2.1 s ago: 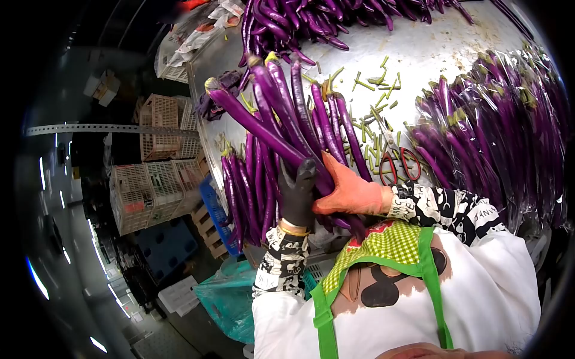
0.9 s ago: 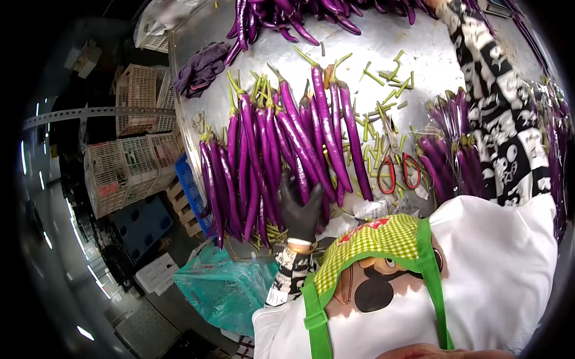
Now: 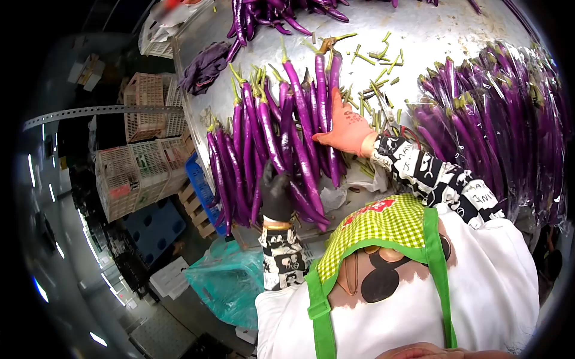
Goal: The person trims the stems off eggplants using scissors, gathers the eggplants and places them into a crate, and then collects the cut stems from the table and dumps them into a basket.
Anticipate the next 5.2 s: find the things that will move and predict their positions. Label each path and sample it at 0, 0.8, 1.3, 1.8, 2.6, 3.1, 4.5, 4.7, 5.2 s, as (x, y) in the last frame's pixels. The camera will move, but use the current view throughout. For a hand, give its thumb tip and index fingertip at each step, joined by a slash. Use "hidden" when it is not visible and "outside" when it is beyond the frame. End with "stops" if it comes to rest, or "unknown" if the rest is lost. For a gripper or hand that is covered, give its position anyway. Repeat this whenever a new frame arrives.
red-handled scissors: (389, 127) (389, 127) (389, 127) (389, 127) (389, 127) (389, 127) (384, 156) (377, 165) (372, 176)
bunch of long purple eggplants: (286, 166) (290, 176) (300, 163) (292, 163) (283, 167) (287, 159) (266, 178) (271, 185) (277, 199)
withered yellow-brown eggplant scrap: (327, 44) (352, 48) (366, 51) stops
left hand: (284, 171)/(284, 155) (284, 175)/(305, 167) (300, 181)/(300, 168) (297, 178)/(298, 165) (273, 175)/(281, 160) (281, 164)/(291, 158) (277, 201)/(270, 180) (281, 212)/(274, 189) (285, 228)/(276, 200)
right hand: (319, 135)/(342, 89) (351, 151)/(344, 132) (319, 184)/(310, 165) (314, 170)/(311, 148) (319, 139)/(328, 118) (314, 182)/(313, 152) (376, 179)/(373, 154) (365, 183)/(366, 157) (363, 184)/(365, 169)

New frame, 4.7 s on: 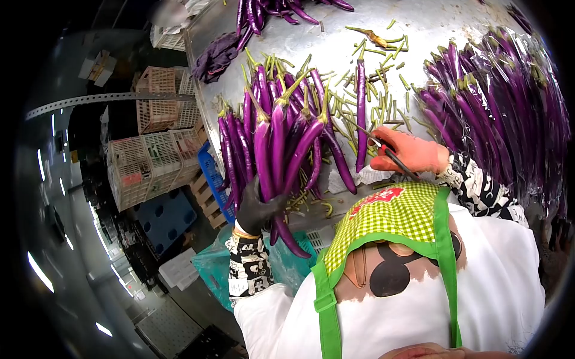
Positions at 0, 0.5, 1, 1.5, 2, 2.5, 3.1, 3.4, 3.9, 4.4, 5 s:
red-handled scissors: (385, 149) (380, 160) (383, 156) (377, 155) (375, 150) (368, 148) (371, 153) (370, 150) (367, 150) (383, 109) (390, 103)
bunch of long purple eggplants: (278, 169) (283, 183) (280, 186) (285, 191) (292, 193) (298, 189) (299, 184) (296, 183) (295, 181) (258, 154) (286, 90)
left hand: (287, 195)/(280, 173) (291, 212)/(283, 184) (285, 220)/(278, 193) (283, 230)/(280, 196) (287, 232)/(285, 196) (300, 222)/(298, 195) (295, 214)/(287, 176) (292, 212)/(283, 176) (296, 212)/(286, 175) (257, 182)/(259, 170) (301, 115)/(296, 98)
right hand: (373, 167)/(375, 143) (371, 170)/(374, 155) (383, 164)/(379, 156) (376, 165)/(366, 158) (374, 158)/(370, 151) (368, 165)/(355, 161) (377, 166)/(374, 156) (371, 162)/(368, 152) (364, 158)/(361, 147) (399, 133)/(398, 95) (311, 156)/(303, 100)

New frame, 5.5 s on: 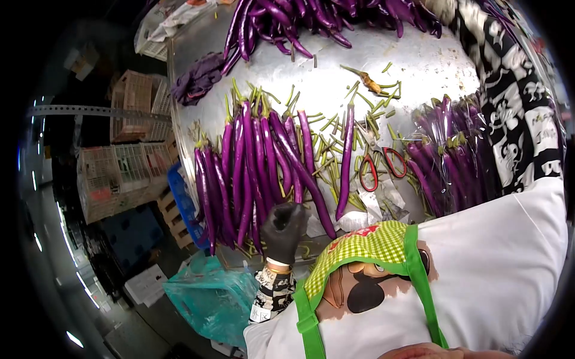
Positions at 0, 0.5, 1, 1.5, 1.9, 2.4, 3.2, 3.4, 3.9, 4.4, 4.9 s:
bunch of long purple eggplants: hidden hidden hidden hidden hidden (276, 170) (292, 196) (293, 198) (297, 199) (289, 197) (269, 205)
slender purple eggplant: (347, 162) (347, 162) (349, 159) (324, 176) (329, 173) (331, 177) hidden hidden hidden hidden hidden
short purple eggplant: (308, 144) (308, 144) (308, 144) (314, 163) stops
withered yellow-brown eggplant scrap: (370, 84) (370, 84) (370, 84) (370, 84) (367, 77) (353, 106) stops

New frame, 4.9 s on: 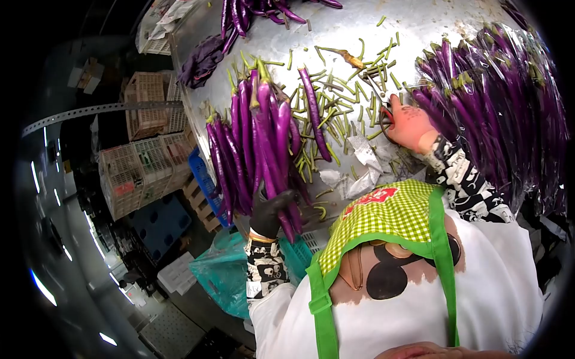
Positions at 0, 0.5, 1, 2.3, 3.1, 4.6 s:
red-handled scissors: (385, 109) (369, 140) (359, 146) (367, 152) (374, 99) (371, 120)
bunch of long purple eggplants: (274, 162) (270, 176) (272, 184) (275, 179) (269, 168) (276, 130)
left hand: (289, 198)/(289, 181) (275, 218)/(272, 196) (272, 232)/(267, 208) (276, 221)/(270, 197) (276, 211)/(272, 190) (296, 160)/(291, 140)
right hand: (393, 127)/(397, 103) (363, 165)/(358, 134) (360, 164)/(357, 144) (369, 160)/(358, 145) (368, 100)/(376, 92) (319, 185)/(315, 125)

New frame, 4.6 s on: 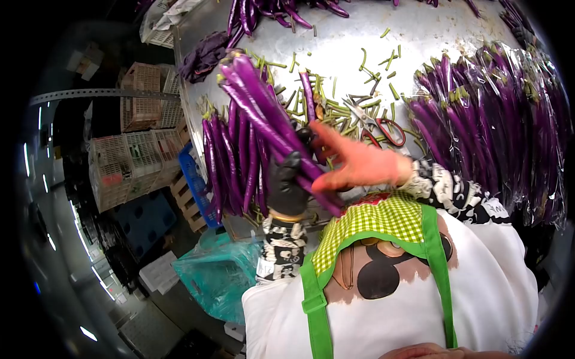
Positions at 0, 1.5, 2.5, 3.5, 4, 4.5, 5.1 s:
left hand: (294, 161)/(291, 141) (255, 166)/(233, 156) (245, 150)/(237, 143) (253, 159)/(248, 152) (277, 163)/(262, 160) (260, 182)/(244, 177) (260, 158)/(261, 157)
right hand: (317, 188)/(316, 129) outside (377, 155)/(379, 113) (380, 152)/(377, 114) (380, 150)/(376, 114) (382, 142)/(379, 113) (378, 141)/(376, 114)

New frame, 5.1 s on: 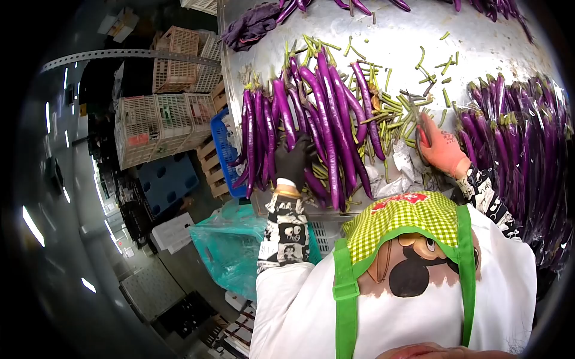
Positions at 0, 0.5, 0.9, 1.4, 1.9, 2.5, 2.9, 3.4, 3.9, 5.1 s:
red-handled scissors: (420, 131) (421, 132) (423, 131) (431, 127) (430, 134) (429, 134) (428, 134) (427, 134) (427, 134) (424, 156)
bunch of long purple eggplants: hidden hidden hidden hidden hidden (313, 136) (312, 144) (318, 143) (323, 119) (314, 178)
left hand: (304, 135)/(305, 134) (305, 131)/(304, 128) (308, 126)/(299, 122) (308, 167)/(298, 156) (296, 158)/(289, 151) (333, 155)/(326, 142) (316, 157)/(327, 145) (325, 160)/(328, 145) (340, 130)/(306, 118) (306, 221)/(309, 191)
right hand: (422, 141)/(425, 114) (423, 142)/(424, 113) (423, 140)/(427, 115) (417, 134)/(422, 117) (416, 138)/(422, 121) (418, 137)/(420, 125) (417, 137)/(419, 125) (417, 137)/(420, 123) (417, 138)/(420, 123) (414, 171)/(409, 142)

